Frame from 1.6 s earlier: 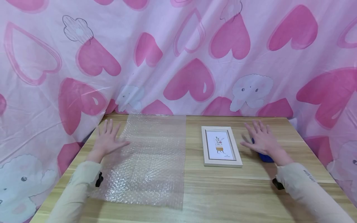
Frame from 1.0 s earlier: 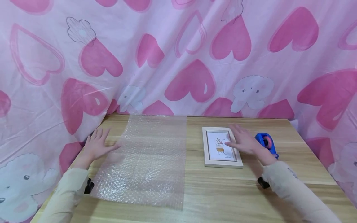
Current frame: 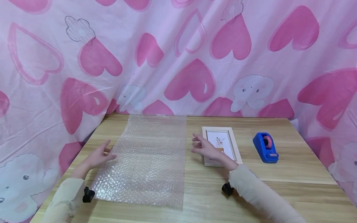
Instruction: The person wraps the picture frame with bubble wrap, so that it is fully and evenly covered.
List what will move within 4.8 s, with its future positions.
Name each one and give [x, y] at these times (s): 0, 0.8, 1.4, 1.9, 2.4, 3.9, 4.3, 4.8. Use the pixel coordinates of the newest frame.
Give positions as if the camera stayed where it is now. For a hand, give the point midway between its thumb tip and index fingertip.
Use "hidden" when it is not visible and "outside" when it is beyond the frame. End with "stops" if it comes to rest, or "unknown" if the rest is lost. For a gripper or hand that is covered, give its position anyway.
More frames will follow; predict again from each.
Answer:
clear bubble wrap sheet: [149, 156] [150, 156] [154, 157] [154, 157] [157, 157] [152, 153] stops
left hand: [112, 149] [114, 154] [119, 151] [114, 159] [117, 151] [105, 147] [106, 145] [107, 140]
right hand: [193, 142] [185, 147] [190, 151] [193, 139] [198, 146] [195, 151] [194, 153] [198, 149]

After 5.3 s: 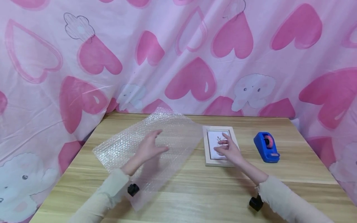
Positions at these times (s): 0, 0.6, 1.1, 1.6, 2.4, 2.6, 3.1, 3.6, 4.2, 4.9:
wooden picture frame: [222, 146] [222, 146] [222, 146] [222, 145] [223, 146] [223, 146] [225, 146] [230, 144] [217, 134] [182, 131]
left hand: [164, 139] [204, 147] [215, 156] [214, 156] [214, 157] [214, 158] [216, 158] [218, 154] [205, 144] [167, 141]
right hand: [220, 141] [241, 135] [237, 140] [234, 143] [236, 145] [237, 145] [240, 145] [246, 144] [234, 135] [198, 134]

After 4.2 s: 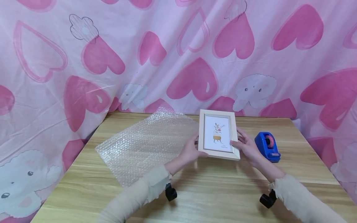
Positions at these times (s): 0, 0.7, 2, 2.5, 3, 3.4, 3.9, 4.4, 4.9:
wooden picture frame: [218, 134] [183, 130] [157, 141] [156, 142] stops
left hand: [206, 143] [168, 140] [142, 148] [141, 150] [139, 151] [137, 150] stops
right hand: [235, 134] [199, 133] [169, 145] [170, 148] stops

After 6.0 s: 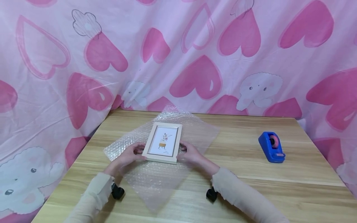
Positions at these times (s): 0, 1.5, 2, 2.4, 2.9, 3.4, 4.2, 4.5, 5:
clear bubble wrap sheet: [162, 150] [163, 150] [163, 148] [163, 145] stops
left hand: [146, 153] [147, 153] [146, 152] [146, 152] [146, 142] [148, 143] [149, 145] stops
right hand: [177, 150] [168, 183] [169, 177] [172, 162] [175, 148] [177, 144] [177, 146] stops

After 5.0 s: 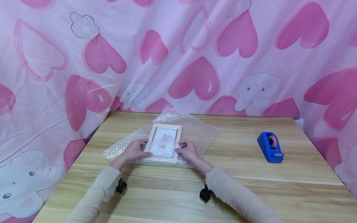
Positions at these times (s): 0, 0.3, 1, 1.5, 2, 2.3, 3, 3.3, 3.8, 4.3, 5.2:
clear bubble wrap sheet: [162, 144] [163, 144] [164, 145] [167, 150] stops
wooden picture frame: [163, 143] [164, 143] [165, 145] [168, 151] stops
left hand: [150, 148] [150, 147] [151, 149] [154, 156] stops
right hand: [176, 149] [177, 148] [179, 150] [183, 156] [184, 157] [185, 157] [190, 130] [192, 123] [196, 122] [196, 123] [190, 120]

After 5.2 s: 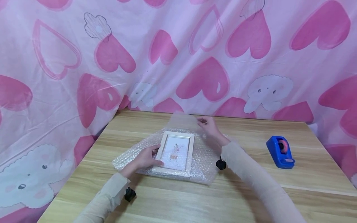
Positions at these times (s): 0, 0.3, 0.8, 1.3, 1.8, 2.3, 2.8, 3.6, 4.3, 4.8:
left hand: [162, 156] [162, 156] [162, 155] [163, 155] [163, 155] [163, 155] [162, 154] [160, 152] [132, 148] [124, 155]
right hand: [197, 121] [196, 124] [194, 139] [192, 148] [189, 150] [186, 154] stops

